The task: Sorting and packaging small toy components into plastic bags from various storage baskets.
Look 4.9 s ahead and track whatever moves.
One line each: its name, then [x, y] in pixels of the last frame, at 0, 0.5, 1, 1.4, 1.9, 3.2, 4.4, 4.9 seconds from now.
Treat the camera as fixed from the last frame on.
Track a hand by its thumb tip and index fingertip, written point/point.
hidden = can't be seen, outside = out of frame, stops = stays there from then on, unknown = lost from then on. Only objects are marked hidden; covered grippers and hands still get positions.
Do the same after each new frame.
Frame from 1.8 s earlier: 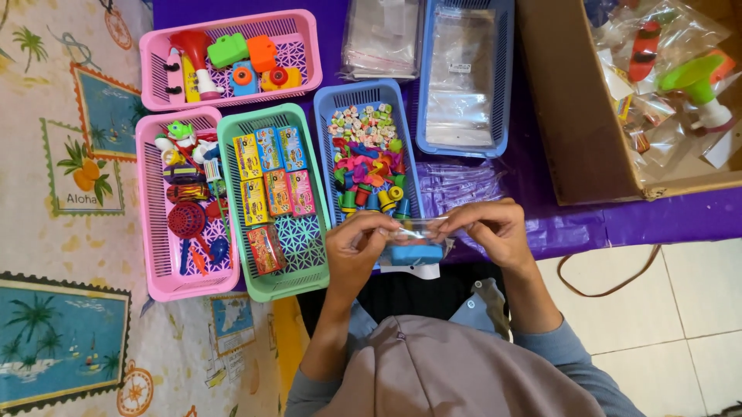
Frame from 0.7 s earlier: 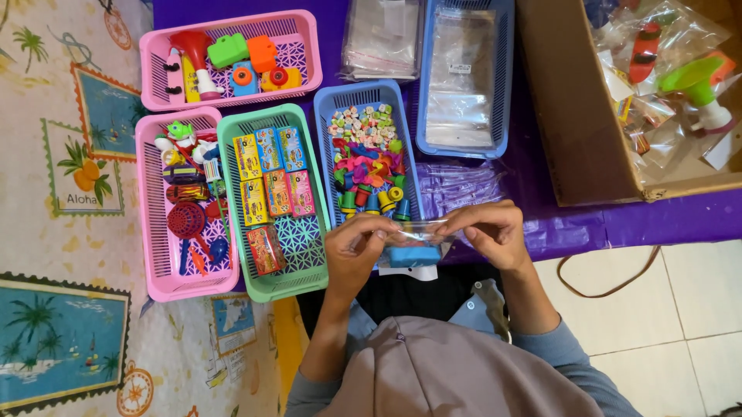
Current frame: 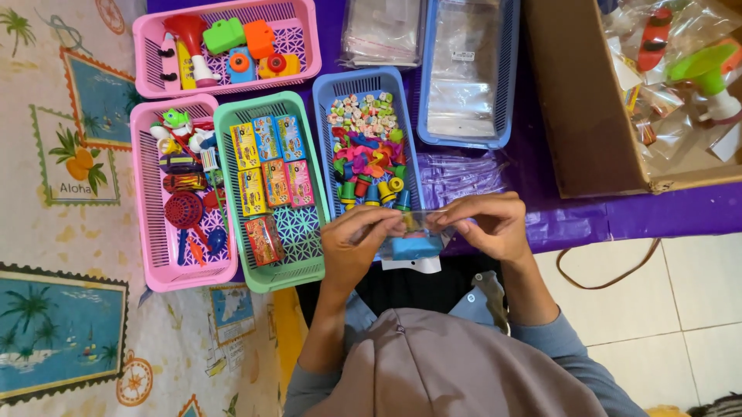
blue toy camera in a clear bag: [415, 243] [415, 245] [414, 247] [417, 248] [417, 248] [413, 241] [442, 200] [736, 79]
left hand: [395, 219]/[398, 213] [396, 228]/[391, 202] [413, 232]/[416, 224] [407, 239]/[404, 238] [409, 246]/[403, 237] [397, 236]/[405, 232] [386, 203]/[388, 181] [397, 197]/[400, 175]
right hand: [453, 220]/[440, 224] [440, 220]/[438, 230] [414, 239]/[415, 207] [415, 238]/[411, 238] [418, 238]/[409, 235] [434, 229]/[429, 215] [462, 228]/[487, 156] outside

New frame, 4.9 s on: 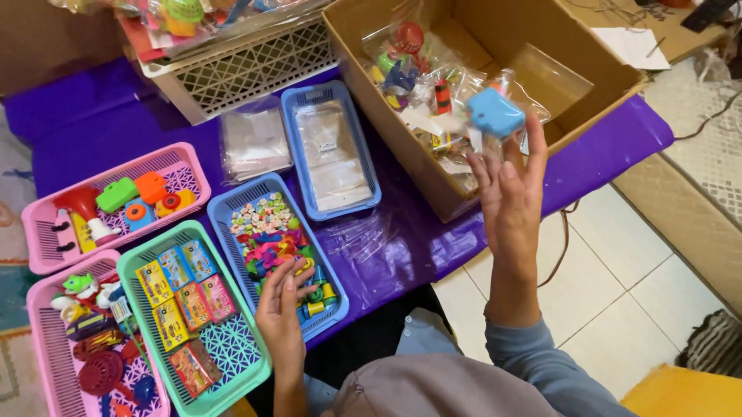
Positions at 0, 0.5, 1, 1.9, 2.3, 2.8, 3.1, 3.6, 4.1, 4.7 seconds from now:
blue toy camera in a clear bag: [496, 112] [501, 152] stops
small clear plastic bag: [254, 141] [254, 141] [254, 141] [254, 141] [254, 141] [254, 141] [254, 141] [254, 141] [249, 146] [261, 266]
left hand: [293, 279]/[292, 260] [282, 285]/[288, 269] [252, 299]/[260, 285] [270, 296]/[277, 284] [269, 297]/[278, 284] [270, 298]/[278, 286] [269, 299]/[277, 286] [269, 300]/[277, 287] [270, 300]/[277, 287] [264, 302]/[265, 283]
right hand: [501, 165]/[525, 119] [401, 194]/[387, 175] [274, 197]/[261, 187] [257, 173]/[257, 172] [261, 182]/[260, 181] [263, 181]/[250, 162] [262, 182]/[256, 166] [266, 173]/[256, 173] [268, 176]/[262, 176] [256, 237]/[243, 227]

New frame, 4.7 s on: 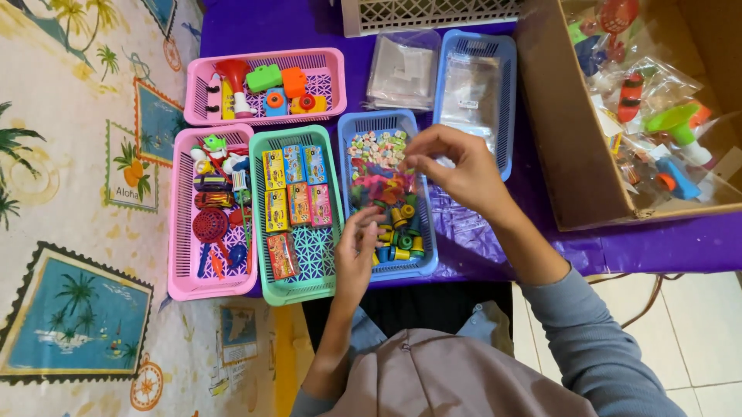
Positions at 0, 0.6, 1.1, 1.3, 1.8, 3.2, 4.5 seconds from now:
small clear plastic bag: [388, 191] [398, 232] [388, 236] [385, 230] [380, 238] [369, 166] [367, 163]
small patterned beads: hidden hidden hidden hidden hidden [387, 143] [383, 168]
left hand: [373, 225]/[376, 209] [379, 236]/[365, 205] [374, 237]/[372, 242] [366, 230]/[365, 235] [368, 228]/[366, 235] [352, 170]/[350, 184] [362, 184]/[356, 179]
right hand: [406, 160]/[401, 145] [414, 231]/[411, 245] [415, 211]/[405, 213] [425, 192]/[413, 189] [385, 226]/[389, 224] [391, 145]/[397, 145] [387, 164]/[378, 160]

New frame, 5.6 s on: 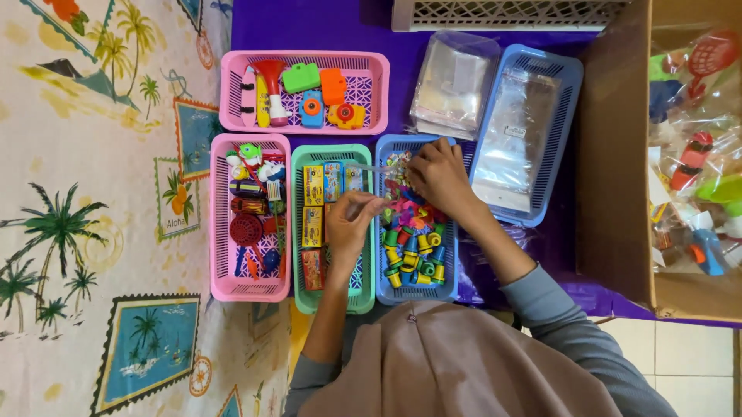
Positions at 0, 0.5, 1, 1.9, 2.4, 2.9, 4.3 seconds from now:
small clear plastic bag: [369, 188] [404, 187] [412, 196] [413, 192] [411, 183] [362, 172] [406, 183]
small patterned beads: [386, 203] [407, 207] [418, 219] [413, 206] [400, 200] [388, 198] [405, 202]
left hand: [381, 201]/[376, 205] [400, 204]/[393, 202] [412, 217]/[407, 209] [409, 211]/[407, 196] [394, 204]/[395, 199] [380, 194]/[381, 192] [402, 203]/[401, 196]
right hand: [411, 176]/[412, 170] [425, 178]/[431, 168] [431, 192]/[430, 182] [428, 204]/[425, 203] [434, 167]/[431, 156] [415, 183]/[420, 179] [426, 164]/[423, 161]

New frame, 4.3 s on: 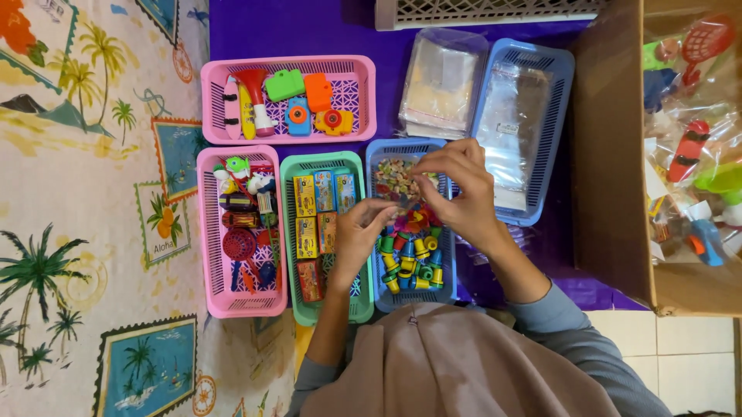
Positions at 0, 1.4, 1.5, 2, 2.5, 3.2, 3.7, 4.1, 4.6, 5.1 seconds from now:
small clear plastic bag: [397, 190] [347, 172] [348, 172] [397, 189] [395, 191] [347, 177] [346, 178] [373, 179] [394, 196] [339, 186]
small patterned beads: [398, 207] [376, 203] [376, 204] [393, 210] [393, 209] [372, 201] [371, 203] [376, 204] [393, 213] [375, 202]
left hand: [394, 209]/[393, 202] [356, 194]/[368, 188] [358, 194]/[369, 187] [390, 205]/[392, 198] [394, 205]/[395, 198] [356, 198]/[357, 187] [359, 197]/[360, 187] [367, 200]/[369, 190] [394, 209]/[394, 198] [346, 200]/[353, 185]
right hand: [416, 172]/[412, 170] [411, 177]/[414, 174] [415, 173]/[415, 171] [419, 165]/[418, 164] [404, 191]/[400, 188] [412, 178]/[407, 170] [405, 172]/[408, 173] [419, 159]/[417, 159] [402, 181]/[400, 181] [415, 169]/[403, 164]

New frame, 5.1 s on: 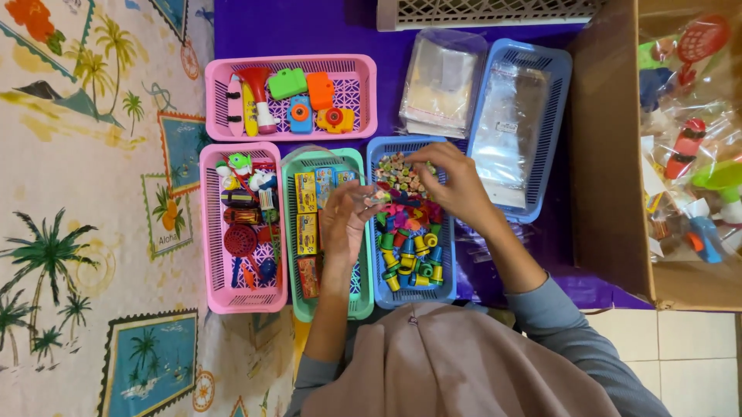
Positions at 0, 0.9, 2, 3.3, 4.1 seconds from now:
small clear plastic bag: [342, 183] [334, 167] [321, 170] [328, 167] [332, 168]
small patterned beads: [377, 198] [372, 190] [361, 185] [366, 185] [368, 186]
right hand: [416, 165]/[405, 160] [383, 177]/[388, 167] [380, 175]/[380, 169] [397, 169]/[392, 162] [616, 399]/[603, 381]

